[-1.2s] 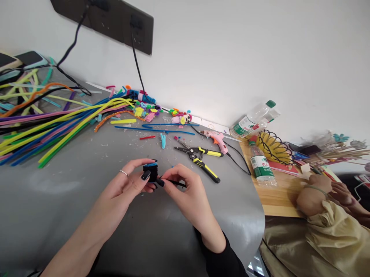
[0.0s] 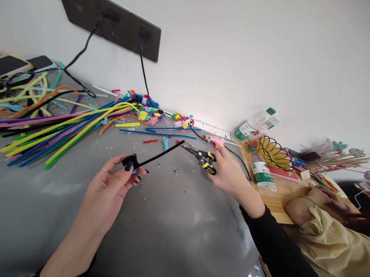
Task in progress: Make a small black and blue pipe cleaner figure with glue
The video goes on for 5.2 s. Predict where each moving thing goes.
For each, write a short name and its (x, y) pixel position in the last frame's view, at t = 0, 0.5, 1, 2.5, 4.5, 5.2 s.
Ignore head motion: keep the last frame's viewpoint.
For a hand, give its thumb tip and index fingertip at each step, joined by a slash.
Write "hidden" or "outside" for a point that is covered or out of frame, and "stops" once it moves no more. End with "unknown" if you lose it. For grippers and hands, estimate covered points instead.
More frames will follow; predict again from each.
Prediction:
black and blue pipe cleaner figure: (131, 162) (137, 163) (136, 164) (139, 157) (133, 164) (142, 165)
yellow and black pliers: (203, 158) (174, 201) (170, 199) (169, 196) (182, 176) (182, 176)
pink hot glue gun: (217, 142) (217, 142) (217, 142) (217, 142) (217, 142) (228, 139)
black pipe cleaner length: (162, 154) (169, 152) (170, 155) (167, 146) (155, 137) (155, 137)
left hand: (139, 164)/(133, 158) (146, 163)/(137, 159) (146, 164)/(136, 160) (150, 158)/(138, 154) (133, 163)/(136, 157) (140, 165)/(145, 163)
right hand: (209, 171)/(208, 162) (173, 218)/(180, 211) (167, 219)/(176, 211) (153, 212)/(164, 206) (217, 146)/(217, 147) (225, 145)/(230, 148)

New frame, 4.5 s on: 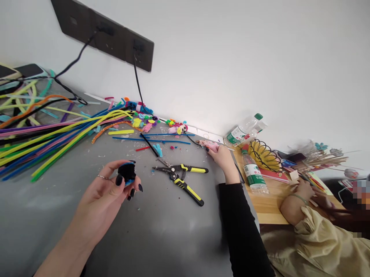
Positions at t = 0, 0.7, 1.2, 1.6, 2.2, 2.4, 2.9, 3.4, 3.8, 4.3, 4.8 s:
black and blue pipe cleaner figure: (127, 172) (136, 173) (141, 175) (141, 174) (140, 176) (141, 176) (141, 177) (144, 177) stops
pink hot glue gun: (210, 146) (221, 143) (206, 152) (184, 167) (182, 168) (182, 168) (182, 168) (184, 168) (185, 167) stops
left hand: (127, 171)/(130, 164) (135, 173)/(139, 170) (139, 176)/(145, 168) (141, 178)/(146, 168) (142, 180)/(147, 174) (141, 179)/(148, 170) (144, 180)/(148, 171) (144, 178)/(150, 171) (144, 180)/(149, 172) stops
right hand: (211, 150)/(211, 152) (218, 149)/(223, 152) (205, 160)/(215, 164) (189, 175)/(189, 167) (188, 177)/(188, 171) (190, 177)/(189, 174) (192, 177)/(190, 176) (194, 176)/(188, 168) stops

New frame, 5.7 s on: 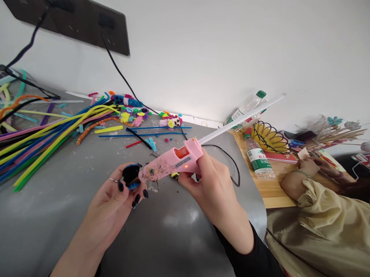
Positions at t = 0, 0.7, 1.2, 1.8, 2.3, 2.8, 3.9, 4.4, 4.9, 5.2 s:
black and blue pipe cleaner figure: (131, 175) (129, 175) (127, 178) (118, 179) (117, 186) (118, 189) (124, 192) (127, 193) stops
yellow and black pliers: (174, 175) (174, 175) (174, 175) (184, 172) (170, 242) (171, 236) (175, 234) (177, 234) (176, 231) (176, 230)
pink hot glue gun: (175, 162) (204, 136) (204, 140) stops
left hand: (130, 180)/(138, 167) (127, 176)/(137, 172) (120, 180)/(133, 171) (113, 181)/(126, 169) (128, 186)/(113, 173) (133, 188)/(114, 177) (115, 195)/(124, 177) (123, 195)/(125, 185) (126, 190)/(130, 185) (127, 191)/(129, 186)
right hand: (191, 167)/(186, 167) (205, 148)/(210, 150) (191, 159)/(193, 143) (200, 184)/(197, 176) (175, 273)/(170, 245) (179, 260)/(171, 237) (182, 258)/(174, 236) (183, 259)/(175, 235) (182, 259)/(174, 233) (183, 259)/(174, 236)

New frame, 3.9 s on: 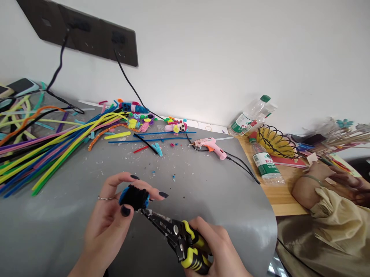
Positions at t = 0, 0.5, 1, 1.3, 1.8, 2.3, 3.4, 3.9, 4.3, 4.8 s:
black and blue pipe cleaner figure: (135, 198) (137, 198) (139, 197) (139, 198) (140, 195) (143, 181) stops
yellow and black pliers: (184, 241) (185, 240) (184, 238) (184, 237) (183, 235) (181, 219) stops
left hand: (126, 200)/(134, 183) (134, 200)/(135, 191) (137, 196)/(140, 191) (138, 196)/(139, 191) (138, 193)/(141, 188) (141, 181)/(142, 176) stops
right hand: (190, 267)/(182, 243) (191, 268)/(182, 243) (190, 268)/(181, 240) (191, 268)/(181, 243) (190, 261)/(183, 242) (190, 244)/(184, 231) (189, 246)/(183, 230) (189, 248)/(181, 228) stops

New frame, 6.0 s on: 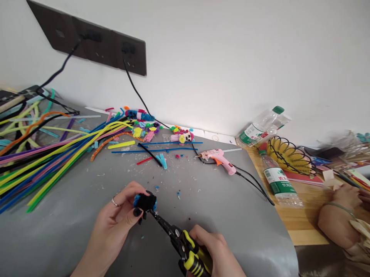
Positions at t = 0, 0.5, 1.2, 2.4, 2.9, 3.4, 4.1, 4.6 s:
right hand: outside/(189, 258) (185, 275)/(197, 254) outside/(190, 260) outside/(189, 258) outside/(192, 256) outside/(191, 256) outside/(190, 257) outside/(191, 257)

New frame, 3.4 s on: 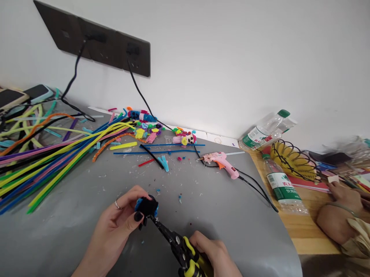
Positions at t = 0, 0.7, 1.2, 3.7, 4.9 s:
right hand: outside/(192, 263) outside/(190, 265) outside/(192, 265) outside/(199, 258) unknown

